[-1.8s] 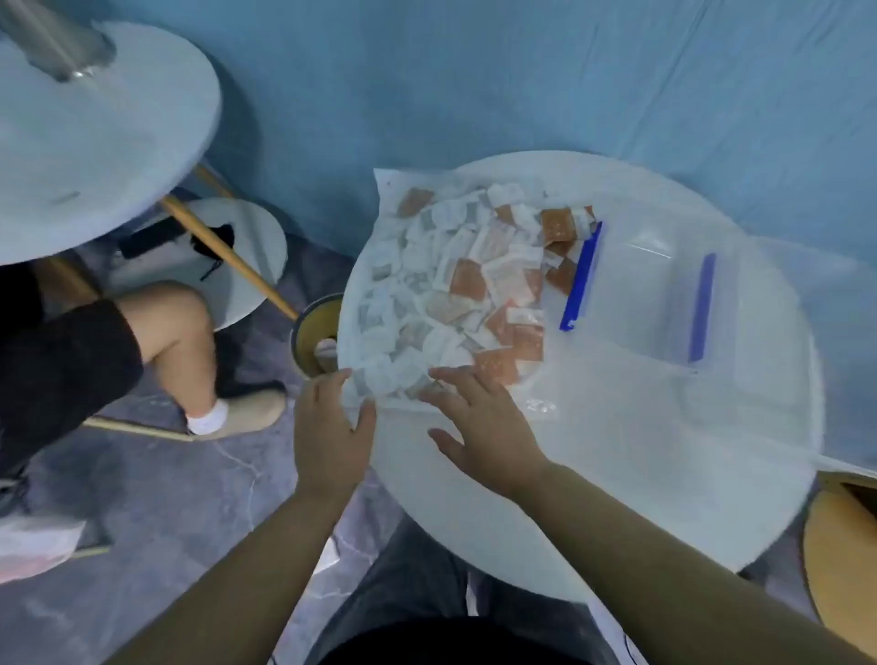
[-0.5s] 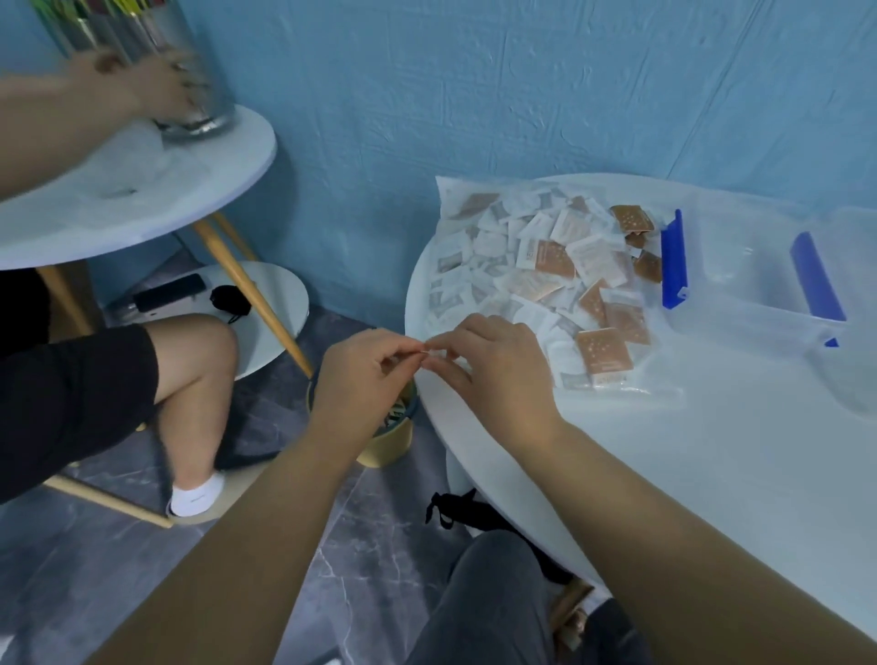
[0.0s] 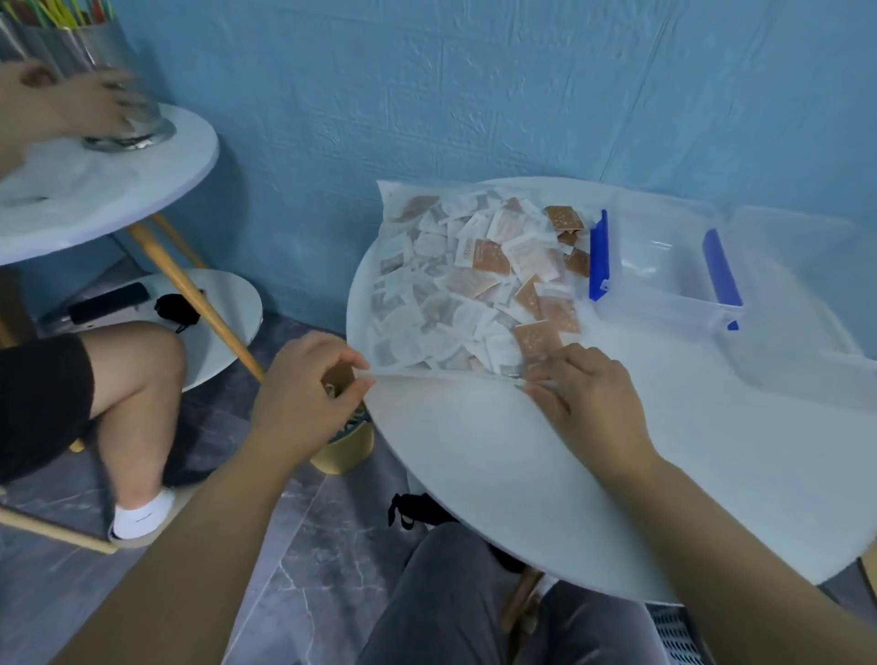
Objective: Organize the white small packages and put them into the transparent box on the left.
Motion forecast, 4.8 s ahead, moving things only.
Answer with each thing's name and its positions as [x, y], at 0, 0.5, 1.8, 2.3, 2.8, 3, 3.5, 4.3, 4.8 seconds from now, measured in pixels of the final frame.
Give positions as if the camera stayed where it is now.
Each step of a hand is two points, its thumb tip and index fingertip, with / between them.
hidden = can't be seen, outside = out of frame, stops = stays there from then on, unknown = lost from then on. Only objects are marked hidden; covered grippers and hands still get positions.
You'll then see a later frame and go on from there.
clear zip bag of sachets: [466, 284] [474, 282] [480, 270] [475, 279] stops
stack of small white sachets: hidden hidden hidden hidden hidden [480, 310] [459, 313] [440, 322] [497, 332]
left hand: [371, 376]/[364, 366] [495, 386]/[493, 378] [515, 285]/[511, 281] [482, 355]/[472, 321] [483, 327]/[477, 317] [467, 305]/[470, 301] [452, 310]/[449, 303] [439, 326]/[429, 316] [476, 327]/[474, 317]
right hand: [528, 377]/[533, 376] [525, 383]/[529, 382] [571, 287]/[566, 282] [524, 360]/[520, 351] [507, 363]/[520, 342] [553, 335]/[541, 328] [506, 358]/[510, 330] [493, 379]/[491, 321] [520, 334]/[538, 320]

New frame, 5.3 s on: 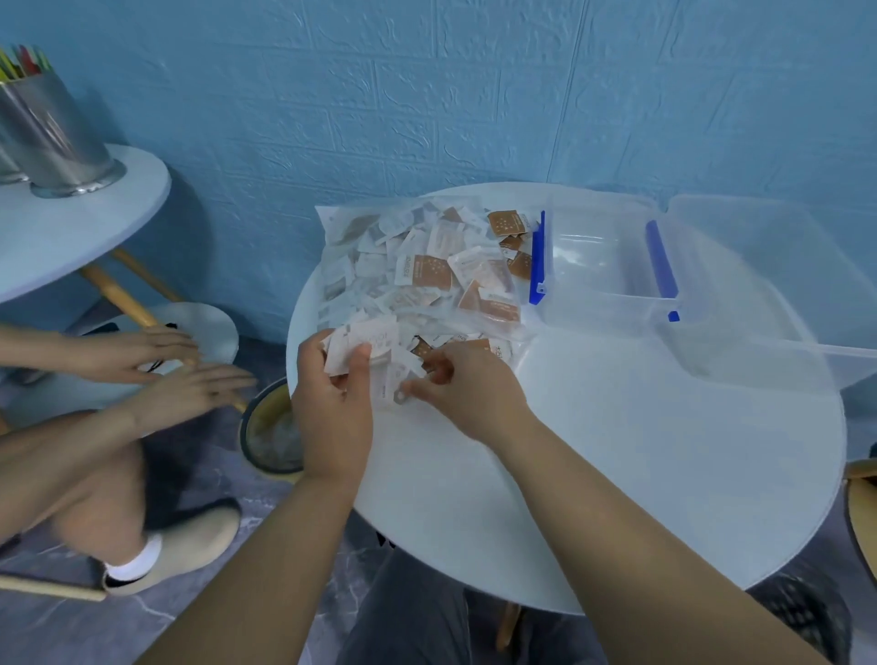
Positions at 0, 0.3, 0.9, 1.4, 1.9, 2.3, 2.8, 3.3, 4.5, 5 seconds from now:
small clear box with blue latches: [600, 261] [600, 261] [600, 261] [600, 261] [600, 261] [600, 261] [600, 261] [600, 261] [605, 252] [596, 243]
stack of small white sachets: [362, 343] [361, 341] [489, 345] [585, 398] [590, 422] [589, 421] [591, 431] [597, 427] [600, 269] [580, 289]
left hand: [360, 340]/[341, 329] [358, 341]/[338, 331] [484, 344]/[472, 330] [568, 394]/[573, 377] [598, 434]/[584, 377] [588, 423]/[573, 358] [593, 441]/[567, 362] [592, 442]/[563, 431] [556, 261]/[553, 266] [555, 285]/[547, 276]
right hand: [400, 376]/[420, 362] [395, 369]/[415, 366] [584, 382]/[589, 362] [617, 427]/[617, 421] [594, 436]/[604, 388] [593, 442]/[593, 375] [587, 441]/[591, 377] [595, 439]/[590, 391] [599, 280]/[603, 259] [583, 292]/[575, 273]

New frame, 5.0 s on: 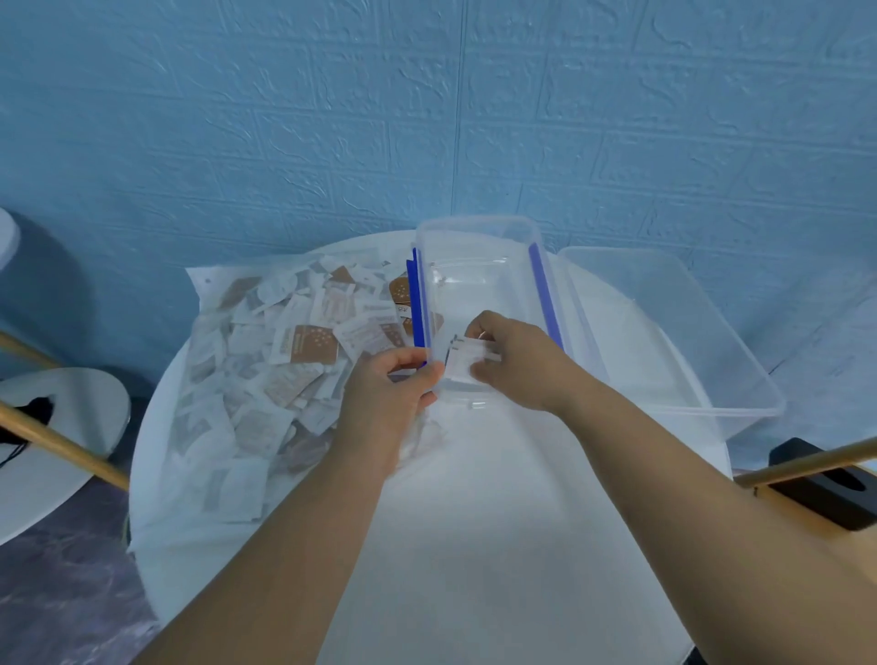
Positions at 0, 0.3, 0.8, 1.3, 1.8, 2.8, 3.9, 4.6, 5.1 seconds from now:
small clear box with blue latches: [485, 304] [491, 301] [499, 310] [497, 321] [495, 332] stops
stack of small white sachets: [470, 357] [470, 375] [470, 382] [474, 382] [473, 384] stops
stack of brown and white sachets: hidden hidden hidden hidden hidden [346, 449] [303, 478] [234, 400] [237, 403]
left hand: [440, 357]/[432, 348] [441, 366]/[435, 352] [440, 353]/[436, 343] [439, 354]/[440, 329] [376, 408]/[395, 412] [303, 523]/[321, 495] [305, 490]/[307, 467] [214, 417]/[209, 400] [226, 419]/[222, 403]
right hand: [474, 359]/[465, 338] [464, 390]/[459, 369] [458, 402]/[454, 356] [467, 397]/[457, 375] [436, 405]/[432, 394] [340, 482]/[339, 415] [325, 448]/[327, 451] [296, 500]/[288, 457] [299, 492]/[303, 430]

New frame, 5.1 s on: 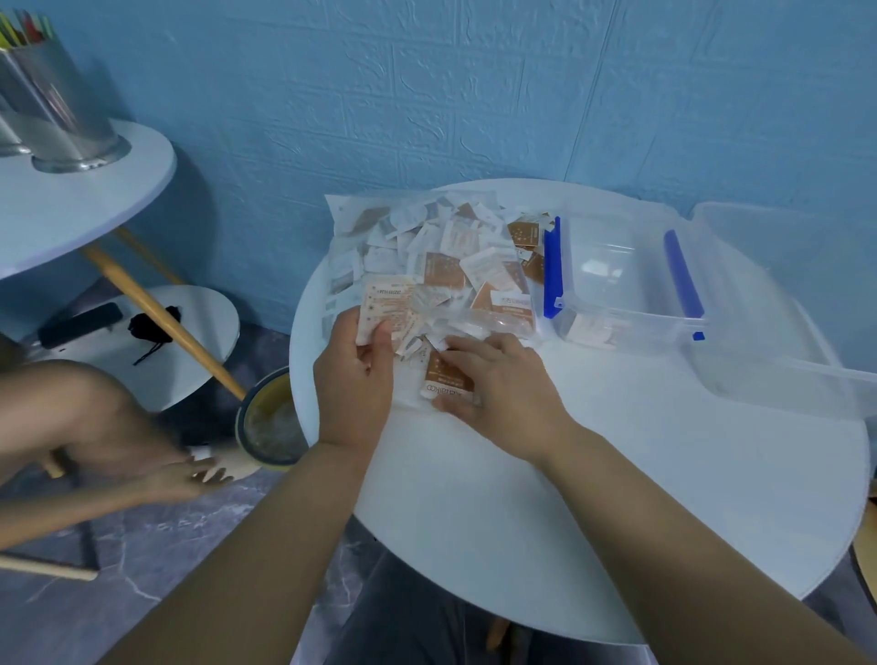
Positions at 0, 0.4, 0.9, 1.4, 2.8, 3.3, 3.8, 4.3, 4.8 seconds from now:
large clear plastic tub: [784, 307] [784, 307] [784, 307] [784, 307] [784, 307] [784, 307] [784, 307] [784, 307] [831, 289]
stack of brown and white sachets: [386, 308] [362, 304] [503, 356] [614, 408] [611, 433] [600, 445] [627, 451] [865, 357] outside
left hand: [381, 318]/[375, 306] [364, 316]/[357, 305] [477, 349]/[488, 332] [606, 426]/[616, 401] [558, 419]/[573, 409] [607, 465]/[603, 412] [629, 454]/[624, 415] [749, 339]/[743, 335] [745, 361]/[745, 359]
right hand: [432, 393]/[433, 344] [435, 389]/[430, 363] [558, 358]/[549, 361] [642, 406]/[661, 386] [627, 428]/[629, 400] [626, 458]/[618, 406] [635, 463]/[634, 437] [876, 367]/outside outside

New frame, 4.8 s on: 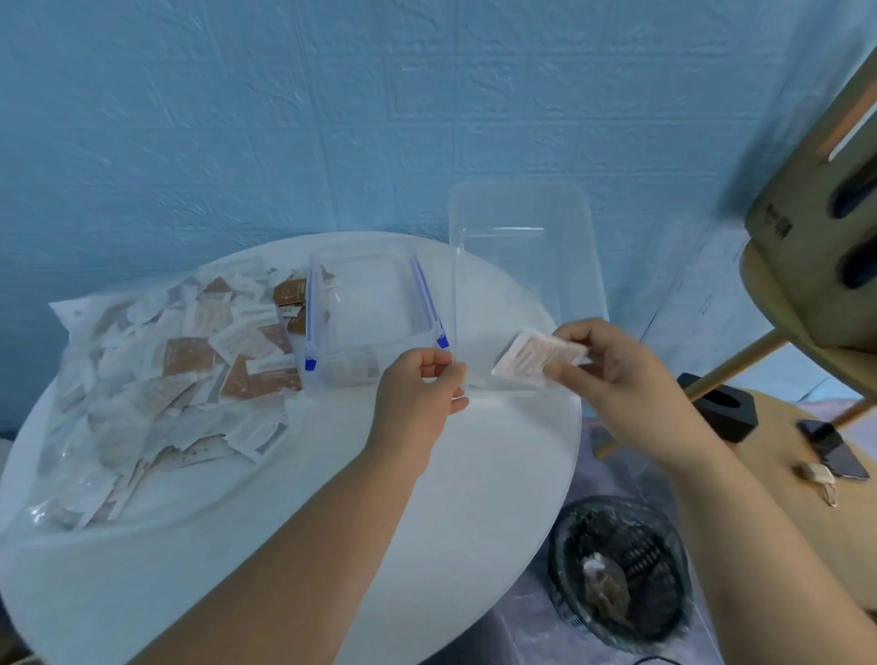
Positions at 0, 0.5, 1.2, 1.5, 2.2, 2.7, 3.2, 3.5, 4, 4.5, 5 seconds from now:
clear zip bag of sachets: [167, 395] [167, 395] [167, 395] [167, 395] [167, 395] [158, 377] [155, 389] stops
large clear plastic tub: [526, 281] [537, 280] [523, 296] [508, 302] [519, 302] stops
stack of brown and white sachets: [539, 358] [500, 386] [501, 394] [494, 368] [496, 376] stops
stack of small white sachets: hidden hidden hidden hidden hidden hidden hidden hidden [241, 417] [200, 444] [226, 432]
left hand: [458, 363]/[455, 362] [458, 387]/[455, 383] [451, 358]/[451, 348] [452, 365]/[453, 337] [237, 460]/[263, 443] [152, 427]/[156, 381] [183, 491]/[215, 478] [205, 471]/[201, 425] [181, 473]/[195, 467] [144, 431]/[152, 401] [210, 456]/[205, 412]
right hand: [544, 361]/[545, 349] [507, 384]/[493, 380] [495, 392]/[485, 374] [494, 367]/[489, 359] [306, 431]/[294, 428] [235, 406]/[214, 376] [218, 465]/[234, 413] [250, 431]/[253, 431] [266, 409]/[246, 400] [241, 437]/[222, 433] [251, 414]/[243, 412]

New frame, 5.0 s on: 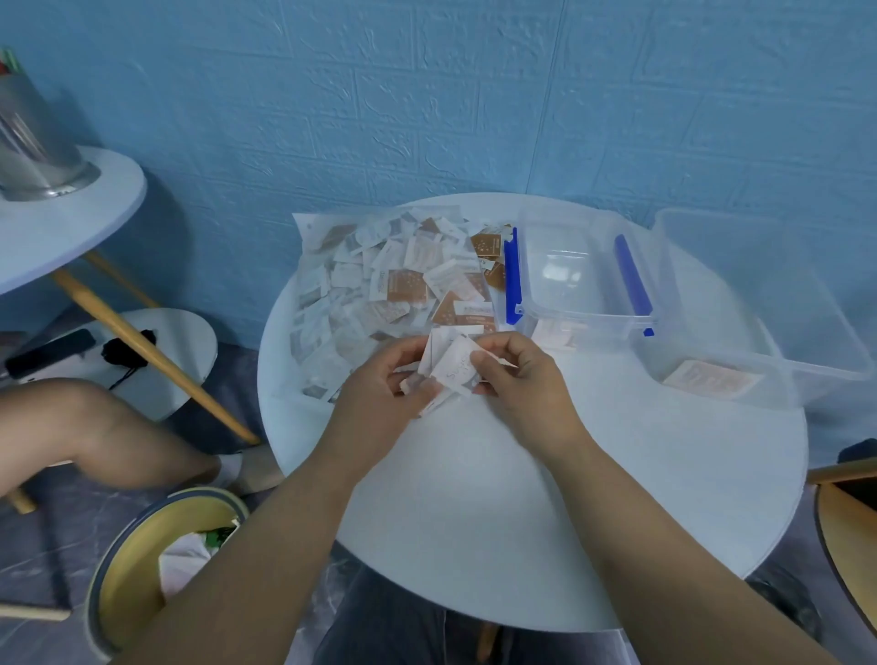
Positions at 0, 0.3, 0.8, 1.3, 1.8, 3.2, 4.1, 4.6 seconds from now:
stack of small white sachets: [452, 361] [503, 372] [553, 409] [545, 414] [566, 389] [556, 311] hidden hidden
left hand: [437, 378]/[443, 339] [432, 365]/[439, 344] [549, 424]/[545, 381] [541, 423]/[530, 392] [561, 391]/[548, 363] [551, 320]/[527, 280] [378, 343]/[378, 325] [420, 381]/[409, 357]
right hand: [472, 351]/[469, 348] [523, 365]/[526, 332] [562, 413]/[575, 384] [550, 421]/[547, 365] [570, 393]/[555, 368] [552, 304]/[545, 306] [456, 344]/[434, 316] [441, 367]/[448, 345]

